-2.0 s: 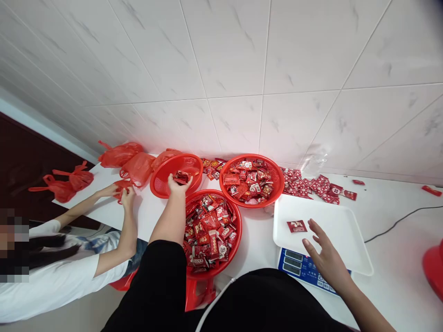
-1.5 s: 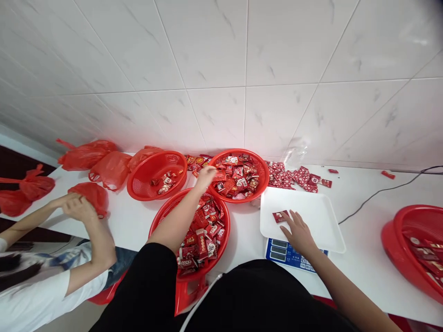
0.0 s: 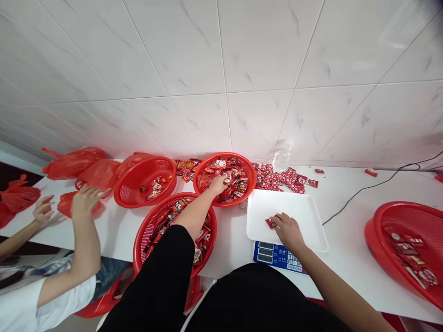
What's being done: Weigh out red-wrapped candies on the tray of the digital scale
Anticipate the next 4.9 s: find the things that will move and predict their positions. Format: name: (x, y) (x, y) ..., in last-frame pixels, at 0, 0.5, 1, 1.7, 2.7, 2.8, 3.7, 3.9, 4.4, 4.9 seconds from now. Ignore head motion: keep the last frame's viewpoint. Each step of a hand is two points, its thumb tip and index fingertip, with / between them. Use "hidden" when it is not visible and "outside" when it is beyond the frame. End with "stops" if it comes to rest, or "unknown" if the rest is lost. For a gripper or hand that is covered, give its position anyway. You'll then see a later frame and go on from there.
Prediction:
red candy packet: (271, 222) (284, 222) (302, 223) (301, 222) (295, 223) (294, 223) (299, 227) (298, 228) (295, 225) (295, 225)
handful of red-wrapped candies: hidden (220, 168) (272, 208) (273, 212) (278, 210) (279, 211) (280, 215) stops
left hand: (227, 186)/(229, 182) (229, 169)/(225, 167) (279, 207)/(273, 202) (276, 221)/(270, 203) (275, 229)/(275, 212) (277, 233)/(277, 213) (274, 220)/(274, 207) (247, 193)/(246, 189) (236, 200)/(230, 187) (237, 193)/(231, 187)
right hand: (279, 226)/(271, 219) (285, 225)/(280, 218) (301, 221)/(296, 219) (299, 219)/(297, 215) (289, 225)/(293, 212) (289, 226)/(292, 212) (295, 226)/(293, 220) (301, 228)/(299, 222) (297, 225)/(294, 219) (297, 224)/(294, 220)

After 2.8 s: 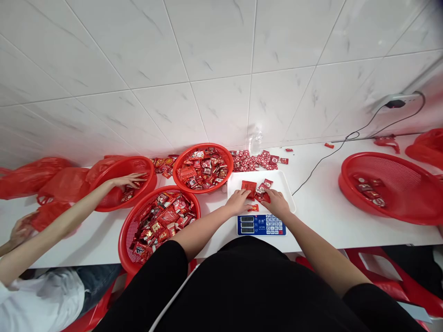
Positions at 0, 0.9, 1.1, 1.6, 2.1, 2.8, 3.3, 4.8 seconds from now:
left hand: (253, 208)/(252, 192) (249, 197)/(248, 187) (224, 179)/(223, 176) (216, 188)/(210, 178) (216, 182)/(210, 177) (217, 180)/(215, 174) (250, 209)/(256, 200) (249, 208)/(249, 202)
right hand: (263, 200)/(265, 189) (266, 198)/(265, 195) (271, 199)/(270, 195) (267, 197)/(266, 194) (268, 197)/(266, 194) (268, 199)/(266, 196) (273, 204)/(270, 200) (266, 190)/(264, 184)

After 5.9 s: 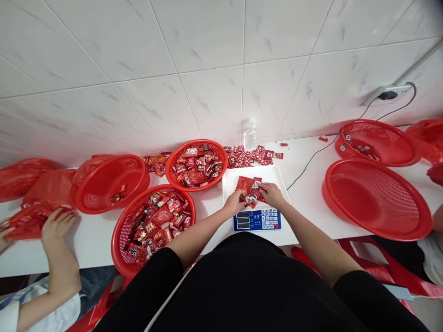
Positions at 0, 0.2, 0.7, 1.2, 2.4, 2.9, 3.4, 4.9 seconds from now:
handful of red-wrapped candies: (250, 190) (250, 190) (249, 190) (249, 189) (254, 185) (255, 179) (250, 180) (261, 191)
red and white candy packet: hidden hidden hidden hidden (264, 177) (262, 172) (248, 174) (248, 174)
left hand: (245, 204)/(245, 198) (244, 204)/(245, 198) (245, 204)/(243, 191) (246, 204)/(242, 187) (248, 190)/(242, 177) (248, 191)/(245, 176) (248, 191)/(244, 177) (246, 189)/(237, 171)
right hand: (261, 190)/(257, 185) (260, 190)/(257, 183) (248, 204)/(252, 185) (249, 202)/(250, 189) (260, 198)/(255, 192) (260, 179)/(261, 172) (256, 184)/(254, 179) (259, 183)/(260, 184)

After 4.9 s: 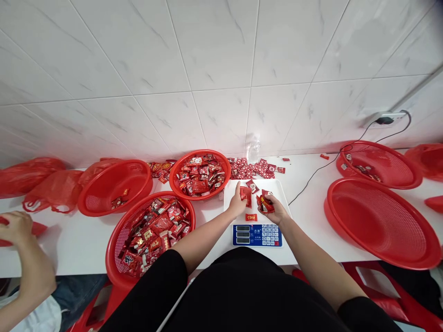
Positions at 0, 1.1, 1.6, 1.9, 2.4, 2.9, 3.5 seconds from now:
handful of red-wrapped candies: (264, 203) (363, 216) stops
small orange-red candy: (251, 218) (249, 210) (228, 211) (228, 216) (253, 215) (343, 213) hidden
red and white candy packet: (252, 186) (252, 186) (249, 189) (252, 204) (265, 209) (341, 209) hidden
left hand: (249, 200)/(240, 182) (249, 217)/(249, 211) (243, 207)/(241, 208) (247, 208)/(245, 211) (258, 217)/(255, 211) (222, 196)/(222, 194) (218, 187)/(217, 181)

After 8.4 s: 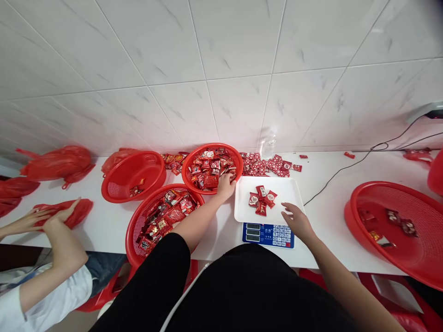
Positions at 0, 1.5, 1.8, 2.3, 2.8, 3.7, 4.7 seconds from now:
pink candy packet: hidden hidden hidden hidden (247, 205) (278, 211) (277, 210)
left hand: (234, 181)/(234, 176) (235, 177)/(234, 179) (229, 171)/(229, 173) (255, 184)/(252, 189) (255, 181)/(256, 187) (246, 210)/(244, 202) (253, 222)/(249, 215)
right hand: (283, 212)/(281, 204) (278, 213)/(275, 207) (281, 216)/(278, 210) (282, 218)/(278, 210) (285, 217)/(282, 208) (288, 215)/(291, 204) (280, 227)/(277, 221)

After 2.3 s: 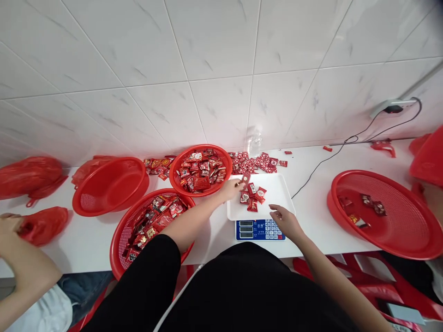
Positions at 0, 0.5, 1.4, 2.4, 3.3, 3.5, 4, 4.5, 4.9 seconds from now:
pink candy packet: hidden (238, 205) (268, 207) (267, 206) (262, 209) hidden hidden hidden hidden
left hand: (245, 183)/(242, 189) (244, 180)/(245, 186) (238, 210)/(236, 202) (245, 220)/(241, 214) (228, 191)/(221, 182) (248, 213)/(246, 195) (258, 203)/(261, 191) (259, 185)/(259, 186) (249, 185)/(257, 190)
right hand: (272, 213)/(268, 206) (275, 212)/(271, 204) (277, 210)/(280, 199) (271, 222)/(268, 217) (260, 213)/(260, 199) (254, 216)/(253, 194) (254, 204)/(250, 192) (255, 197)/(253, 189) (250, 192)/(248, 189)

